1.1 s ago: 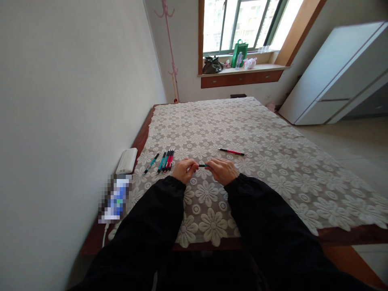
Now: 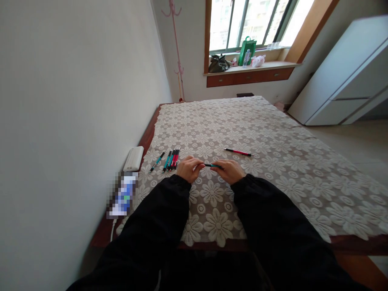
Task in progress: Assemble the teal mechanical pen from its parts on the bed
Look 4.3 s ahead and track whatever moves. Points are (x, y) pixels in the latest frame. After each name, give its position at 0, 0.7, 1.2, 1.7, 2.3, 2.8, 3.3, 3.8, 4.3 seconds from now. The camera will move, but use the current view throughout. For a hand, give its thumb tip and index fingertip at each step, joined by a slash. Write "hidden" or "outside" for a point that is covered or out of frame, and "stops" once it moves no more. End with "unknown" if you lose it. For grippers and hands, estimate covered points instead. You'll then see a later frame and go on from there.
teal mechanical pen with black grip: (213, 166) (212, 160) (236, 152) (237, 151) (240, 153) stops
red mechanical pen with black grip: (175, 160) (175, 160) hidden hidden (179, 158) (207, 162) (214, 168) stops
left hand: (204, 165)/(204, 165) (202, 162)/(202, 160) (191, 162)/(188, 152) (180, 159)/(180, 152) (183, 159)/(178, 160) (207, 164)/(206, 166) (203, 167)/(202, 161) (204, 170)/(206, 171) (176, 179)/(178, 174)
right hand: (211, 167)/(210, 165) (216, 160)/(214, 158) (241, 153)/(242, 153) (241, 153)/(243, 145) (218, 162)/(216, 157) (208, 170)/(206, 164) (214, 166)/(213, 170) (212, 169)/(215, 177) (212, 167)/(213, 169)

